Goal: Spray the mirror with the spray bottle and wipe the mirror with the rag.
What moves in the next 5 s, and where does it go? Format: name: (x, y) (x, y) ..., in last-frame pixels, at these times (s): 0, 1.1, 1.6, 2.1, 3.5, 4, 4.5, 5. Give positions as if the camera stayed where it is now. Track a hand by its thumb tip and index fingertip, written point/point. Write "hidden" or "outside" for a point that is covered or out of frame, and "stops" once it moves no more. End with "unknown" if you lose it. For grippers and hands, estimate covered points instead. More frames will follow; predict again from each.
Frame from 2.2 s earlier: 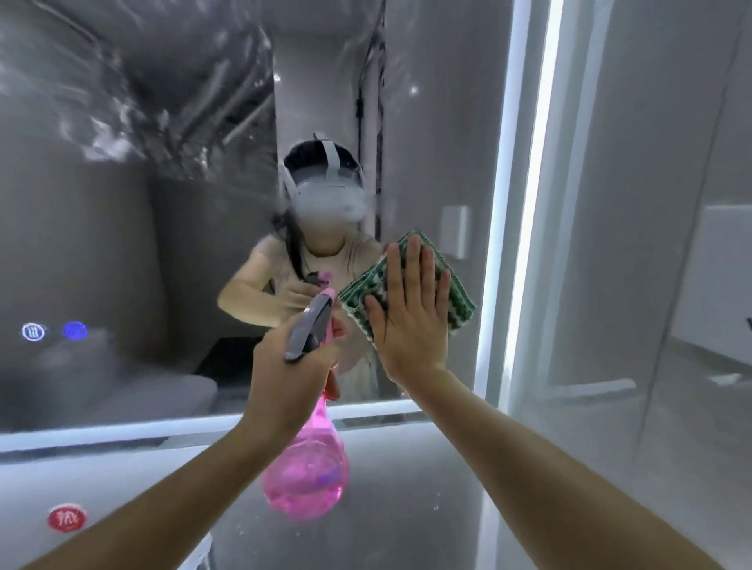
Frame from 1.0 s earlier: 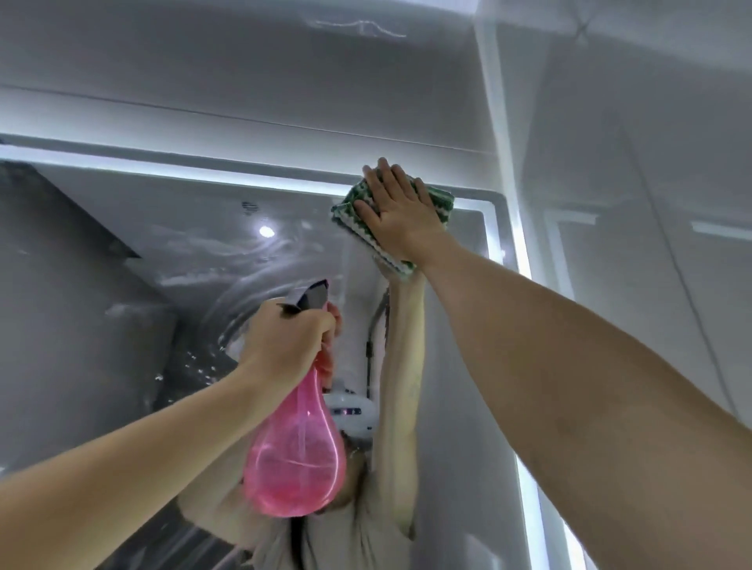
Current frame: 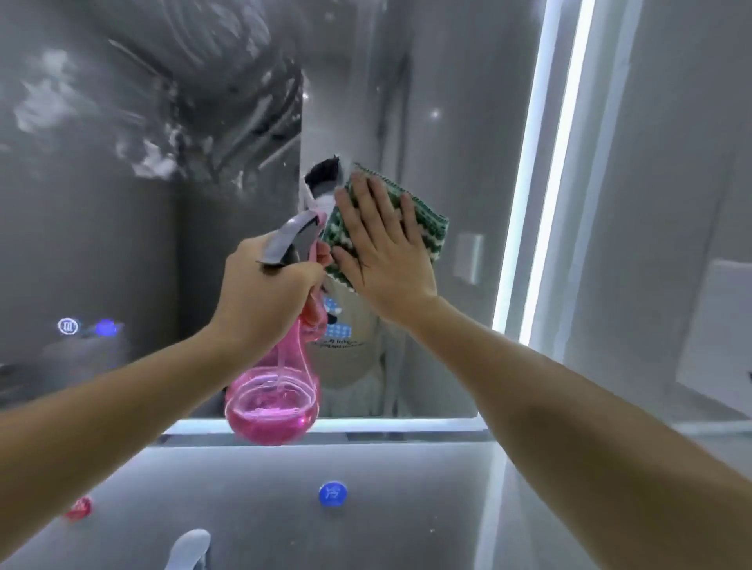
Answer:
pink spray bottle: (277, 370) (221, 311) (246, 85) (216, 20) (106, 340) (47, 102) (11, 80) outside
green and white patterned rag: (383, 232) (366, 127) outside outside (271, 211) outside outside outside
left hand: (303, 282)/(333, 245) (263, 219)/(283, 192) outside outside (134, 231)/(154, 198) outside unknown
right hand: (336, 245)/(344, 191) (321, 124)/(326, 68) outside outside (225, 224)/(214, 170) outside outside outside

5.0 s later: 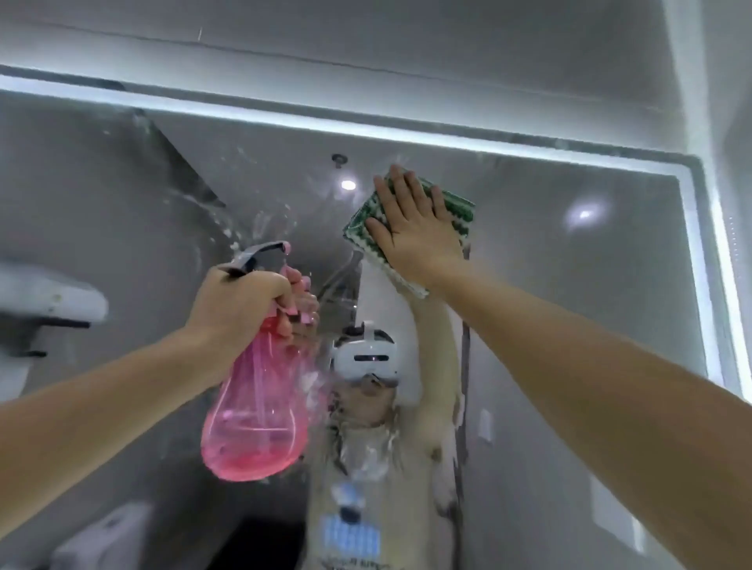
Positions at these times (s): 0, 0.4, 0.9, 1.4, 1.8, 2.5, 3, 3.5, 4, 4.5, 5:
pink spray bottle: (259, 397) outside outside (172, 564) (149, 386) (99, 444) outside outside outside outside outside
green and white patterned rag: (409, 229) (347, 396) (307, 516) (330, 336) (339, 184) (281, 243) (233, 426) (222, 517) (316, 407) (155, 381) (269, 388)
left hand: (279, 299)/(296, 282) (215, 484)/(239, 455) outside (209, 438)/(229, 412) (199, 287)/(212, 271) (152, 334)/(169, 315) outside/(117, 549) outside (58, 479)/(87, 456) outside (30, 501)/(55, 478)
right hand: (371, 215)/(381, 171) (301, 402)/(317, 342) (253, 542)/(263, 471) (285, 347)/(286, 300) (301, 161)/(314, 121) (237, 234)/(251, 185) (173, 445)/(187, 377) (167, 547)/(168, 474) (274, 388)/(310, 344) (103, 375)/(150, 324) (223, 387)/(246, 335)

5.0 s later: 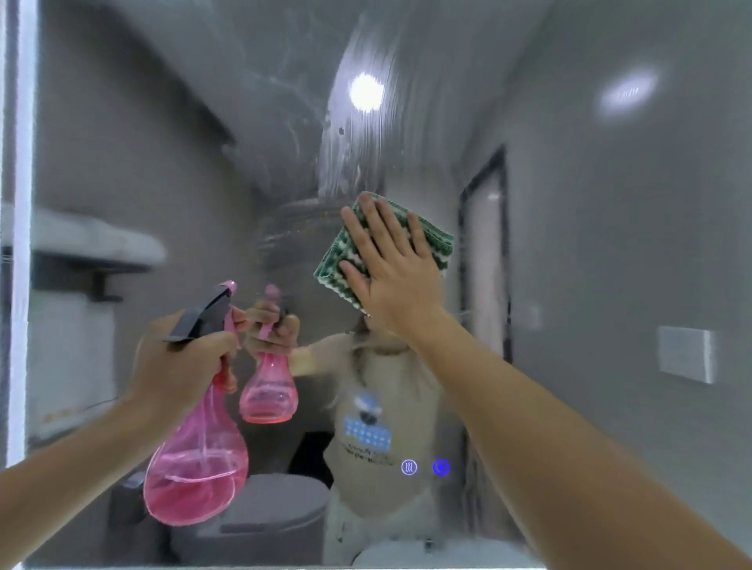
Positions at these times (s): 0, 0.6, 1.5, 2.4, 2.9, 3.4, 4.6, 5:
pink spray bottle: (200, 444) (258, 453) (105, 367) (132, 207) (63, 223) (147, 291) (151, 295) (232, 294)
green and white patterned rag: (384, 255) (472, 275) (274, 183) (361, 9) (189, 24) (323, 85) (331, 120) (452, 133)
left hand: (229, 345)/(239, 331) (276, 353)/(296, 334) (133, 278)/(146, 256) (149, 122)/(171, 107) (91, 134)/(94, 119) (179, 208)/(187, 194) (169, 201)/(188, 178) (247, 200)/(268, 183)
right hand: (345, 257)/(355, 210) (435, 261)/(457, 222) (231, 183)/(233, 131) outside (132, 4)/outside (277, 69)/(286, 14) (287, 105)/(296, 50) (412, 111)/(434, 65)

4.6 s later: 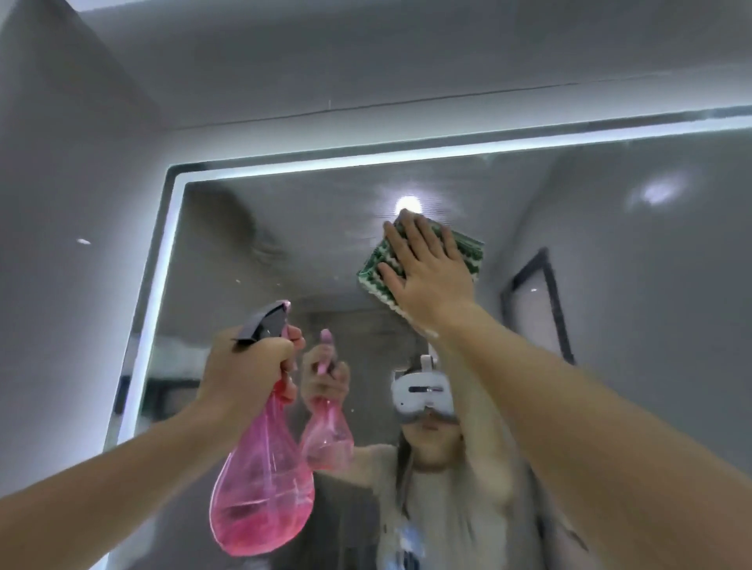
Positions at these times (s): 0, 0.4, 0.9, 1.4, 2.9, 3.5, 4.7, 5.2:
pink spray bottle: (263, 464) (350, 467) (252, 422) (268, 415) (201, 488) (303, 378) (300, 319) (267, 532)
green and white patterned rag: (421, 268) (542, 276) (388, 260) (409, 271) (334, 347) (443, 231) (408, 210) (402, 410)
left hand: (285, 360)/(302, 337) (361, 360)/(381, 342) (277, 331)/(293, 315) (289, 325)/(305, 310) (242, 389)/(255, 372) (323, 302)/(335, 289) (315, 250)/(326, 239) (290, 419)/(309, 401)
right hand: (382, 259)/(390, 215) (501, 259)/(515, 218) (349, 248)/(366, 208) (372, 264)/(374, 222) (293, 362)/(293, 318) (404, 227)/(409, 189) (372, 202)/(377, 165) (356, 425)/(355, 366)

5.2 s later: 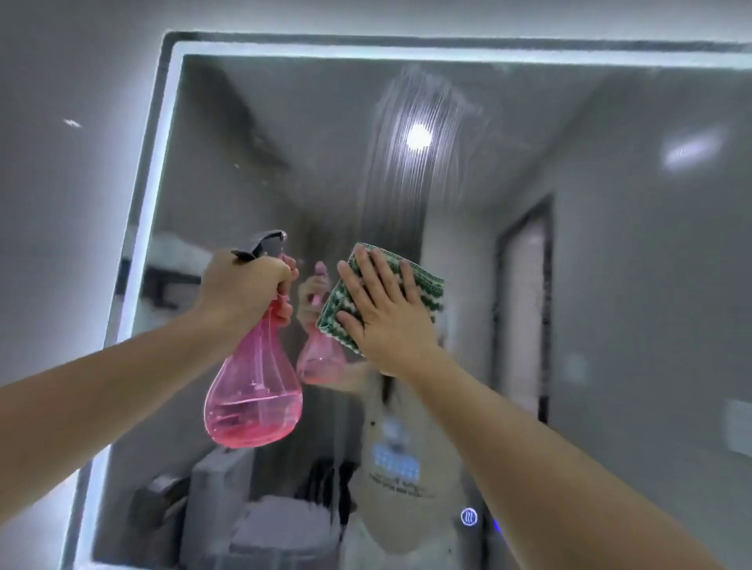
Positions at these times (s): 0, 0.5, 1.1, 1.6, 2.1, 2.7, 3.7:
pink spray bottle: (255, 370) outside outside outside outside outside outside
green and white patterned rag: (381, 302) (344, 416) outside outside outside outside outside
left hand: (281, 288)/(298, 276) (214, 480)/(221, 477) outside outside outside outside outside
right hand: (338, 308)/(343, 260) (299, 429)/(309, 379) outside/(294, 522) outside/(131, 557) outside/(242, 551) outside outside

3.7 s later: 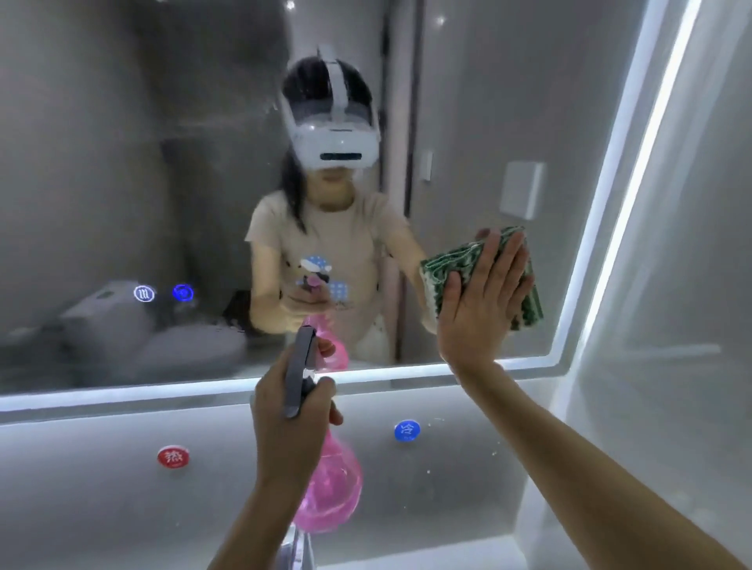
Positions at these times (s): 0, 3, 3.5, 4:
pink spray bottle: (324, 458) hidden hidden (268, 128)
green and white patterned rag: (482, 283) outside outside outside
right hand: (461, 265)/(499, 236) outside outside outside

